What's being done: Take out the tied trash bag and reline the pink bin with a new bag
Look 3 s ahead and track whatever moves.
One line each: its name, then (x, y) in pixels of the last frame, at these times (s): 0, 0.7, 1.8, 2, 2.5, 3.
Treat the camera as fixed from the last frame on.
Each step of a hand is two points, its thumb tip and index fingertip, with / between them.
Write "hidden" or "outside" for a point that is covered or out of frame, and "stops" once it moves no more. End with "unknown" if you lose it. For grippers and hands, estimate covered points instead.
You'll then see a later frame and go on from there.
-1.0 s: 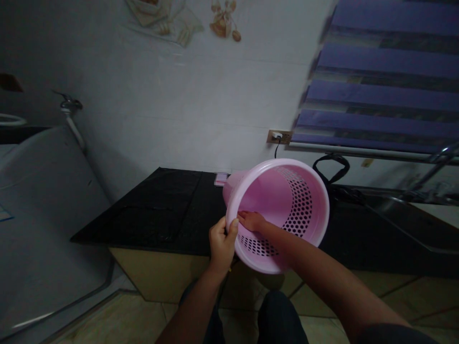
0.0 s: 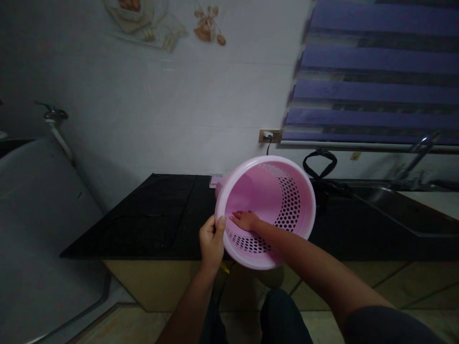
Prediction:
pink perforated plastic bin: (265, 212) (255, 207) (253, 203) (253, 204) (257, 208) (260, 207)
left hand: (223, 214)/(227, 226) (208, 207)/(214, 210) (215, 218)/(211, 205) (218, 217)/(212, 203) (225, 226)/(220, 208) (231, 236)/(224, 217)
right hand: (229, 216)/(232, 213) (223, 214)/(228, 212) (221, 211)/(226, 212) (221, 211)/(226, 213) (222, 211)/(226, 213) (232, 217)/(231, 216)

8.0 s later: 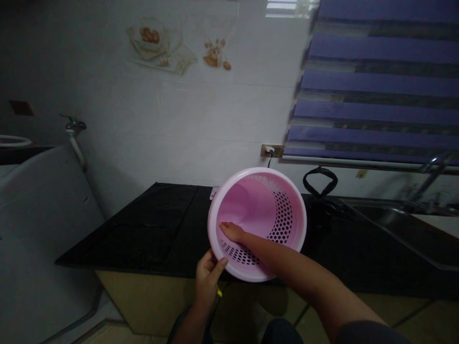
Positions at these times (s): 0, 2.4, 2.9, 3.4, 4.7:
left hand: (226, 255)/(223, 247) (227, 249)/(224, 239) stops

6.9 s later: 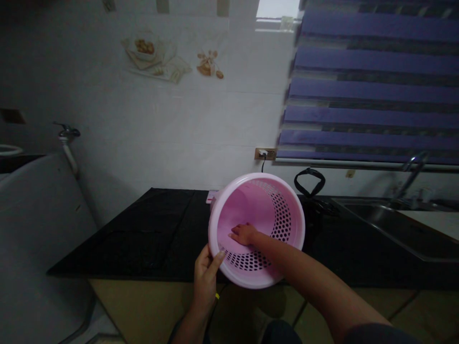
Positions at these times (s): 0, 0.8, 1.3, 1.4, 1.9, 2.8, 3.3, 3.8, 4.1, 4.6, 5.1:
left hand: (223, 249)/(220, 240) (222, 246)/(219, 237) (221, 247)/(219, 238) (221, 247)/(219, 238) (219, 245)/(217, 239) (219, 250)/(217, 240) (221, 255)/(216, 239) (221, 261)/(217, 240) (221, 263)/(216, 241) (222, 262)/(217, 240) (222, 259)/(216, 239)

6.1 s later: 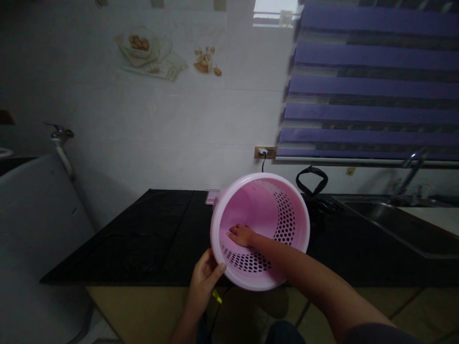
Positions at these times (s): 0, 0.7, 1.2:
left hand: (226, 260)/(223, 250) (223, 260)/(226, 260) (220, 259)/(223, 267)

